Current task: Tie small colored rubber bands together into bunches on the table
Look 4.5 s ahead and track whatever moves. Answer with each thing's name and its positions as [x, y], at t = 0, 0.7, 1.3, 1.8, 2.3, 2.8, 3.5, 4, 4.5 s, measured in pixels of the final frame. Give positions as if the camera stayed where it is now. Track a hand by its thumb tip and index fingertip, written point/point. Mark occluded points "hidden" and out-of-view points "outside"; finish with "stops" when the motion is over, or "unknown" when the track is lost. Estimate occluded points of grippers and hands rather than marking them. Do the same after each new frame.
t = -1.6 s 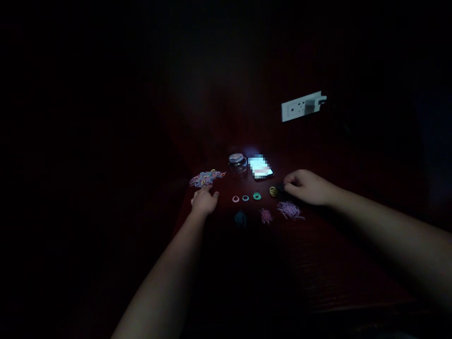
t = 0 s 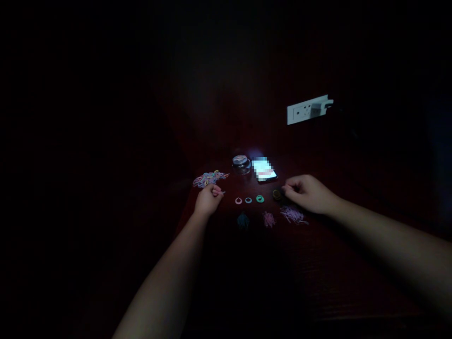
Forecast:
pale green rubber band: [222, 193] [222, 191] [223, 193] [223, 190] [226, 192] [224, 192] [261, 193] [268, 198] [268, 199]
left hand: [221, 195]/[220, 193] [221, 192]/[223, 192] [224, 193]/[221, 194] [223, 190]/[224, 192] [227, 193]/[225, 195] [220, 191]/[222, 188] [258, 195]/[259, 194] [265, 201]/[267, 199] [265, 201]/[265, 199]
right hand: [281, 192]/[294, 198] [281, 192]/[294, 198] [280, 193]/[293, 200] [280, 194]/[293, 201] [279, 194]/[293, 201] [278, 195]/[292, 201] [271, 200]/[268, 200] [269, 202]/[268, 202] [271, 201]/[273, 203]

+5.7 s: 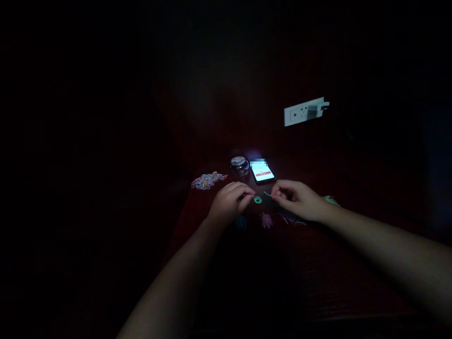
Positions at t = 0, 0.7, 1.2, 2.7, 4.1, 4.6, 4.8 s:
pale green rubber band: [268, 195] [274, 191] [315, 185] hidden hidden hidden hidden
thin pale rubber band: hidden [224, 194] [224, 195] [257, 193] hidden hidden hidden
left hand: [253, 196]/[254, 195] [219, 195]/[221, 190] [222, 195]/[222, 197] [254, 196]/[255, 192] [248, 195]/[250, 195] [221, 194]/[213, 189] [221, 193]/[212, 189]
right hand: [273, 199]/[275, 200] [278, 194]/[280, 195] [314, 186]/[316, 187] [267, 199]/[262, 194] [289, 204]/[294, 208] [284, 194]/[290, 198] [281, 194]/[289, 199]

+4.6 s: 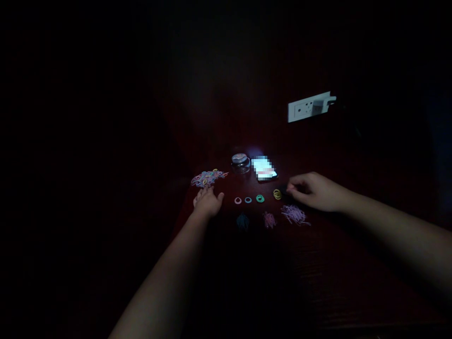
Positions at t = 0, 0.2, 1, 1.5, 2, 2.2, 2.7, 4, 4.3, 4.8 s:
clump of multicolored rubber bands: hidden hidden hidden [215, 181] [213, 192] stops
left hand: [222, 193]/[213, 187] [222, 192]/[212, 188] [211, 182]/[210, 177] [212, 186]/[214, 186] [205, 191]/[206, 185] [200, 192]/[203, 184] [203, 186]/[201, 184] [208, 205]/[210, 201] [206, 203]/[210, 199] [212, 201]/[220, 196]
right hand: [287, 194]/[294, 198] [284, 193]/[293, 199] [283, 191]/[293, 198] [282, 191]/[292, 198] [281, 193]/[292, 199] [281, 194]/[291, 200] [280, 194]/[290, 200] [281, 197]/[290, 202] stops

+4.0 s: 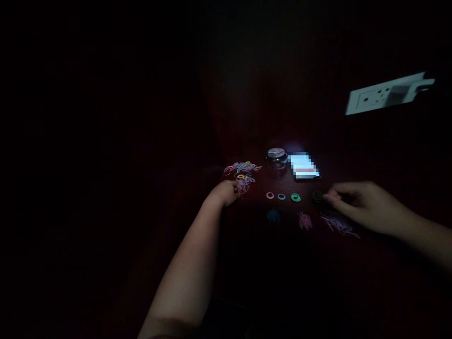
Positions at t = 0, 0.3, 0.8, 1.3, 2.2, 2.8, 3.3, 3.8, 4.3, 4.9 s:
pale green rubber band: hidden hidden hidden hidden [271, 186] [309, 203] [311, 204] [330, 195] [407, 208] hidden
left hand: [239, 194]/[241, 191] [237, 192]/[241, 190] [243, 191]/[251, 188] [244, 190]/[246, 191] [268, 183]/[270, 185] [304, 205]/[308, 205] [304, 205]/[306, 206] [289, 200]/[293, 202] [282, 194]/[285, 193] [297, 193]/[301, 194]
right hand: [322, 201]/[332, 208] [322, 200]/[333, 208] [320, 202]/[334, 208] [322, 201]/[334, 209] [317, 201]/[322, 207] [312, 204]/[312, 209] [317, 205]/[320, 210] [339, 197]/[343, 201] [413, 217]/[412, 220] [303, 198]/[300, 195]

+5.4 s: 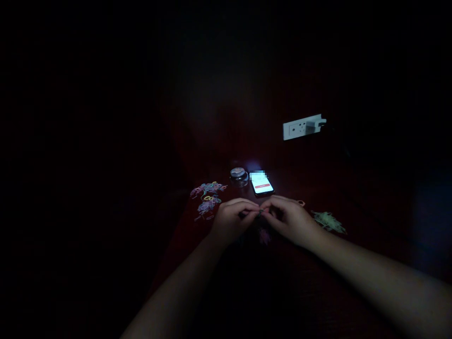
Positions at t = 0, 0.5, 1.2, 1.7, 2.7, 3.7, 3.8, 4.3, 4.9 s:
pale green rubber band: [260, 211] [261, 211] [260, 212] [262, 210] [262, 209] [262, 209] [262, 209] [324, 206] [325, 213]
left hand: [258, 212]/[260, 212] [257, 213]/[259, 211] [262, 219]/[260, 208] [257, 212]/[260, 210] [256, 211]/[256, 212] [255, 212]/[255, 214] [255, 212]/[255, 213] [252, 211]/[251, 212] [249, 211]/[248, 212]
right hand: [263, 214]/[260, 214] [264, 212]/[264, 215] [265, 211]/[266, 215] [266, 211]/[266, 215] [269, 208]/[269, 212] [268, 209]/[269, 213] [272, 209]/[272, 211] [329, 207]/[330, 211] [330, 214]/[332, 216]

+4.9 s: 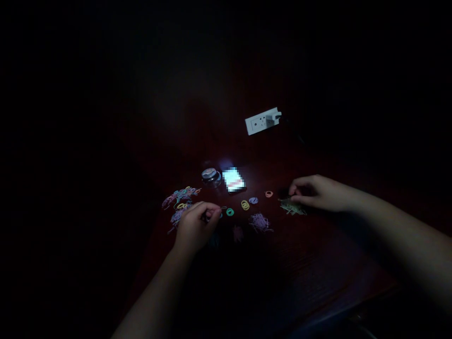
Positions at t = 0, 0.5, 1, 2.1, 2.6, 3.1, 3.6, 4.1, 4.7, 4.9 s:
pale green rubber band: [224, 208] [229, 210] [233, 216] [232, 216] [232, 216] [232, 218] [232, 218] [233, 217] [250, 203] [277, 196]
left hand: [219, 211]/[219, 212] [224, 213]/[225, 214] [229, 219]/[229, 219] [228, 221]/[227, 220] [228, 222]/[228, 220] [228, 221]/[227, 222] [228, 222]/[227, 223] [228, 222]/[228, 222] [193, 221]/[197, 216] [184, 228]/[184, 223]
right hand: [292, 199]/[294, 200] [251, 203]/[251, 200] [236, 218]/[239, 221] [236, 217]/[238, 220] [237, 217]/[240, 220] [237, 219]/[241, 223] [237, 220]/[240, 224] [237, 219]/[241, 223] [255, 203]/[257, 205] [280, 194]/[285, 198]

